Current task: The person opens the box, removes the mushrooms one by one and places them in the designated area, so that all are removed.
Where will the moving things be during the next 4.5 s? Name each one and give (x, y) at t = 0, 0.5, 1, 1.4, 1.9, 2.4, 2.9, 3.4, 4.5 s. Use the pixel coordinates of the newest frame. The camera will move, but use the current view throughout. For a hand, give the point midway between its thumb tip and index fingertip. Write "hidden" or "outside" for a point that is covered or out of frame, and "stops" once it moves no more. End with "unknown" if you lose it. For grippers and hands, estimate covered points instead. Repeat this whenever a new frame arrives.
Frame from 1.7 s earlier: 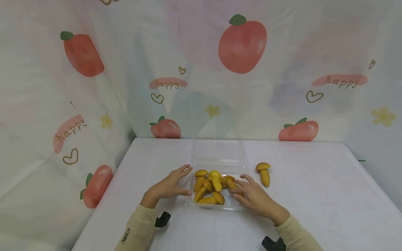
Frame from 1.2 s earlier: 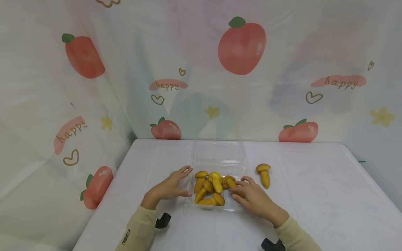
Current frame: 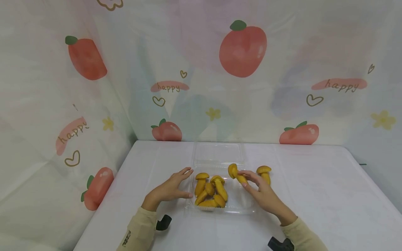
yellow mushroom with a bright stem: (237, 174) (247, 168) (252, 167) (259, 164) (268, 163) (274, 166) (278, 168) (282, 171) (280, 177)
right hand: (246, 178) (256, 173) (264, 165) (269, 162) (276, 161) (282, 163) (285, 166) (290, 169) (288, 175)

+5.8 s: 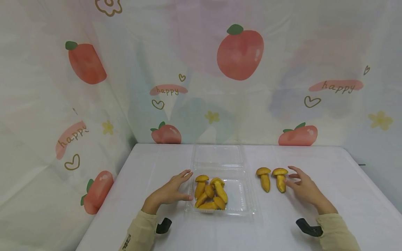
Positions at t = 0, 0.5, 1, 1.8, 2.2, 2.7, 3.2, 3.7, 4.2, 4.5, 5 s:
right hand: (292, 173) (290, 168) (273, 169) (249, 181) (236, 189) (226, 194) (222, 198) (224, 199) (224, 196) (231, 189) (234, 187)

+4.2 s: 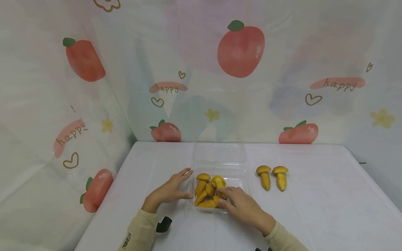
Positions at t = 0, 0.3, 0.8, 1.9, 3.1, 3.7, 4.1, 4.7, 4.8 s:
yellow mushroom with a brownish cap: (220, 185) (222, 183) (225, 184) (233, 176) (243, 170) (255, 168) (267, 163) (276, 162) (277, 163)
right hand: (224, 194) (231, 188) (234, 186) (246, 176) (251, 168) (265, 166) (274, 161) (283, 160) (284, 160)

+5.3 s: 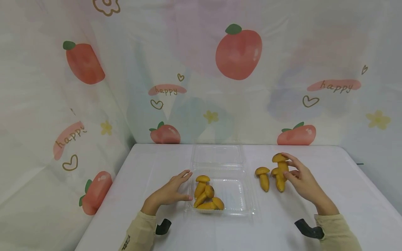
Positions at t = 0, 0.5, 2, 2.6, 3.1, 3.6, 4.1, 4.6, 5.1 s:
yellow mushroom with a brownish cap: (281, 165) (288, 168) (297, 179) stops
right hand: (288, 162) (294, 164) (304, 174) (303, 175) (306, 173) (309, 169) (304, 165) (293, 165) (277, 166)

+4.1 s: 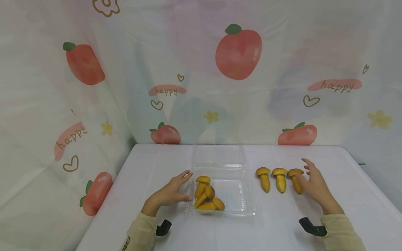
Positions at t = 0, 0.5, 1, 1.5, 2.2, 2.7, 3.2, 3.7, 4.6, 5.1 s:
yellow mushroom with a thick stem: (211, 205) (211, 205) (211, 205) (211, 205) (211, 205) (211, 205) (211, 205) (211, 205) (217, 200) (224, 188)
right hand: (305, 166) (293, 165) (278, 167) (262, 172) (247, 181) (231, 190) (223, 194) (221, 200) (225, 194) (233, 182)

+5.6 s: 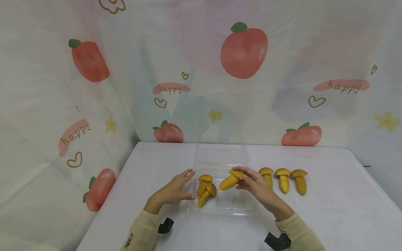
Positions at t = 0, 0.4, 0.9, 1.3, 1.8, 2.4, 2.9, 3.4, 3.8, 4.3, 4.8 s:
yellow mushroom with a thick stem: (232, 180) (240, 179) (247, 172) (250, 170) (251, 170) (254, 167) (256, 168) (264, 170) (274, 171) (286, 172) (299, 172)
right hand: (243, 171) (244, 173) (254, 164) (256, 163) (257, 162) (262, 161) (264, 162) (271, 165) (281, 165) (294, 166) (306, 165)

